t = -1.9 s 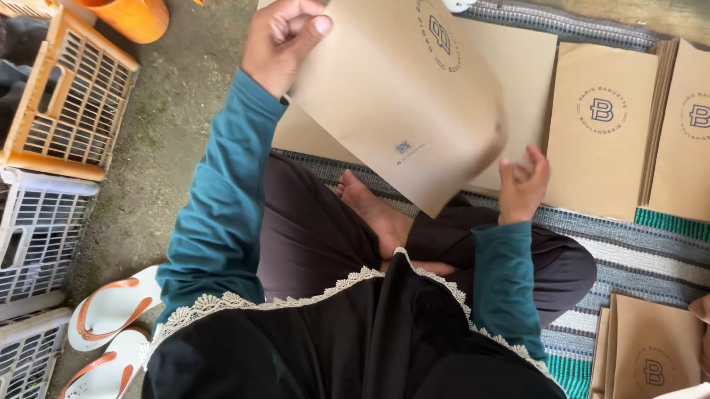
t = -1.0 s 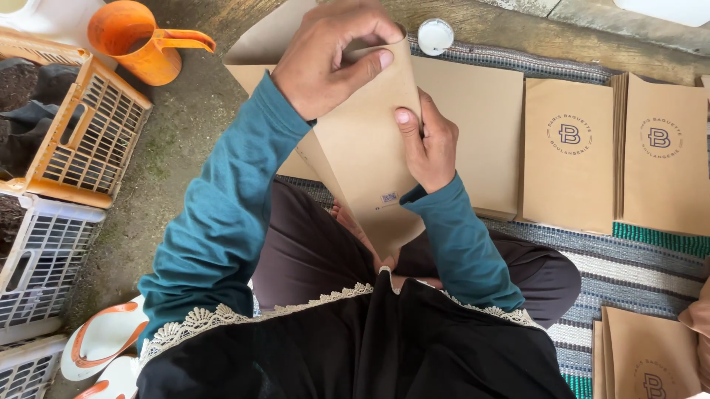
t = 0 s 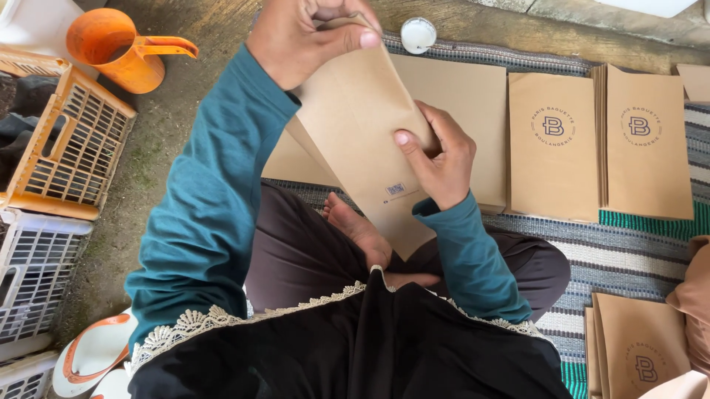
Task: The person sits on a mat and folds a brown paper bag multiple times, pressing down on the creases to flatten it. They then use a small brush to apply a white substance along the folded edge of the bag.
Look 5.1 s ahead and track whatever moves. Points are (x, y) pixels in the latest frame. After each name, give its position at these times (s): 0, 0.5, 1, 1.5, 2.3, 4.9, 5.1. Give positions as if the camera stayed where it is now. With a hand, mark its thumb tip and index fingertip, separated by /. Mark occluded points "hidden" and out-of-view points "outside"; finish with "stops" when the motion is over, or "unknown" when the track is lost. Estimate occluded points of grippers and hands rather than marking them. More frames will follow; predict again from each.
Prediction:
brown paper bag with Paris Baguette logo: (357, 113) (348, 114) (346, 121) (361, 144) (348, 137) (410, 85) (412, 96)
left hand: (380, 37)/(374, 34) (380, 43)/(365, 36) (374, 53)/(372, 45) (389, 92)/(382, 101) (369, 70)/(358, 65) unknown
right hand: (399, 131)/(412, 105) (402, 122)/(411, 105) (403, 121)/(404, 123) (393, 117)/(397, 122) (397, 118)/(400, 125) (440, 145)/(442, 155) (420, 177)/(421, 179)

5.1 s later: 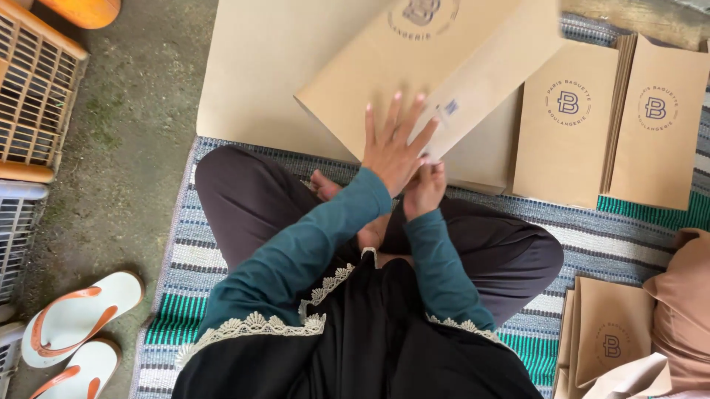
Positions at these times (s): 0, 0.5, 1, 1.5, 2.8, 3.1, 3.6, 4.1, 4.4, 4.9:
brown paper bag with Paris Baguette logo: (427, 61) (399, 99) (392, 101) (391, 98) stops
left hand: (420, 157)/(438, 117) (393, 143)/(386, 115) (376, 104)/(360, 75) (369, 80)/(351, 51) (374, 84)/(365, 60) (359, 79)/(358, 62) (356, 59)/(348, 33) stops
right hand: (425, 155)/(426, 157) (395, 182)/(400, 183) (392, 185)/(394, 184) (385, 183)/(388, 183) (367, 64)/(365, 48) (365, 53)/(363, 35) (369, 50)/(367, 30) (397, 42)/(397, 23) (422, 37)/(425, 19) (458, 34)/(465, 18)

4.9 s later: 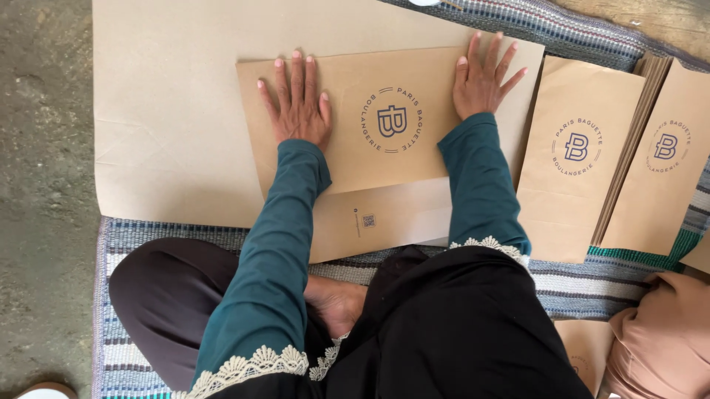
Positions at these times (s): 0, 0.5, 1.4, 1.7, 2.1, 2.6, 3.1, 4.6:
brown paper bag with Paris Baguette logo: (364, 151) (363, 154) (370, 153) (370, 145) (368, 152) (369, 152) (368, 150) (446, 287)
left hand: (323, 97)/(310, 61) (319, 96)/(310, 61) (324, 95)/(311, 59) (363, 81)/(345, 50) (282, 90)/(272, 57) (304, 84)/(285, 51) (302, 64)/(289, 27) (255, 359)/(251, 325)
right hand: (460, 62)/(472, 35) (349, 84)/(345, 57) (374, 88)/(382, 57) (372, 87)/(379, 55) (374, 90)/(381, 59) (372, 89)/(380, 57) (380, 85)/(383, 55) (635, 327)/(662, 305)

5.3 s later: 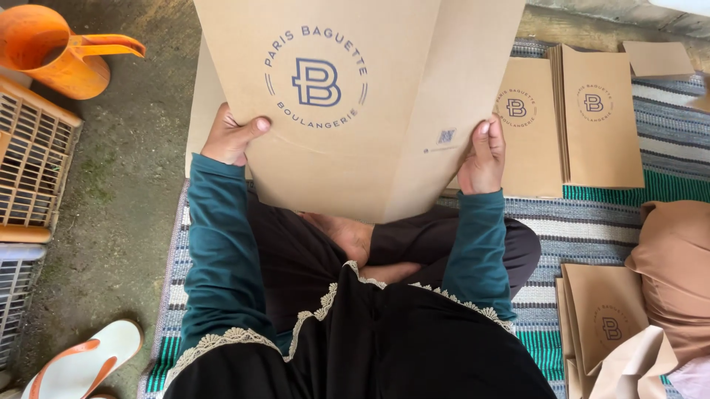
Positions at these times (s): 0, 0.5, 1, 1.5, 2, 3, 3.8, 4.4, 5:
brown paper bag with Paris Baguette logo: (357, 78) (358, 85) (352, 108) (370, 101) (371, 94) (367, 103) stops
left hand: (275, 117)/(272, 100) (309, 111)/(306, 107) (271, 142)/(291, 122) (302, 128)/(318, 114) (309, 108)/(302, 106) (326, 129)/(314, 131) (351, 146)/(346, 149) (316, 106)/(311, 111) (306, 101)/(301, 102)
right hand: (489, 124)/(480, 114) (440, 120)/(444, 118) (424, 134)/(427, 117) (436, 129)/(444, 109) (430, 116)/(439, 101) (415, 90)/(425, 81) (341, 139)/(333, 120) stops

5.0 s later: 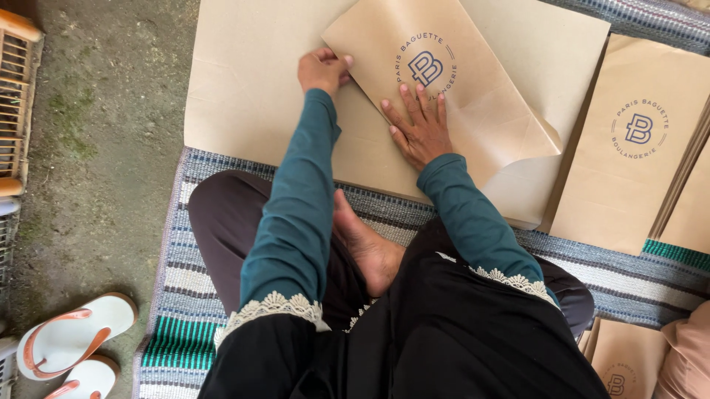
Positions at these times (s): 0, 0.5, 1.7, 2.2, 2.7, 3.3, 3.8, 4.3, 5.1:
left hand: (352, 59)/(344, 58) (335, 41)/(328, 41) (336, 40)/(329, 42) (339, 39)/(328, 39) (364, 66)/(367, 34) (367, 65)/(371, 35) (421, 111)/(422, 76) (430, 135)/(420, 77) (419, 139)/(423, 83)
right hand: (393, 127)/(384, 102) (393, 127)/(384, 101) (368, 92)/(367, 63) (365, 86)/(357, 53) (366, 87)/(368, 53) (407, 140)/(399, 115) (414, 150)/(411, 126) (430, 168)/(432, 159) (415, 143)/(429, 115)

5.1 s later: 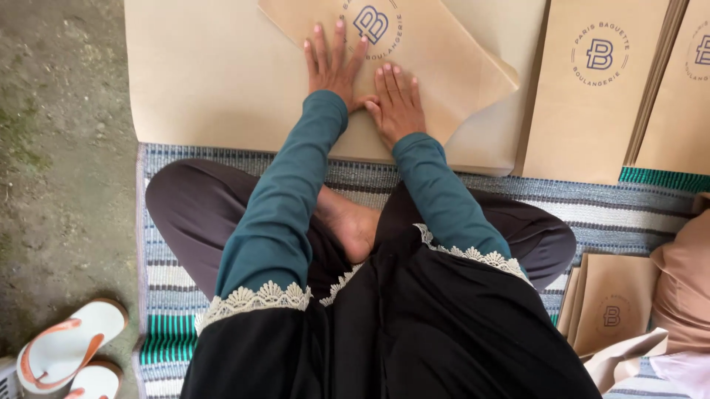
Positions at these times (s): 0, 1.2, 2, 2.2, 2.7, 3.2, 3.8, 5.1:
brown paper bag with Paris Baguette logo: (388, 40) (387, 47) (361, 101) (359, 103) (366, 102) (360, 95) (355, 96) (354, 92)
left hand: (375, 100)/(368, 40) (377, 102)/(366, 40) (339, 135)/(331, 111) (334, 139)/(325, 121) (340, 104)/(326, 100) (344, 76)/(334, 41) (344, 78)/(335, 40) (339, 64)/(330, 28)
right hand: (371, 104)/(381, 72) (364, 155)/(390, 123) (356, 157)/(351, 134) (356, 159)/(350, 138) (366, 59)/(374, 56) (362, 53)/(372, 35) (444, 90)/(469, 85) (385, 105)/(395, 73)

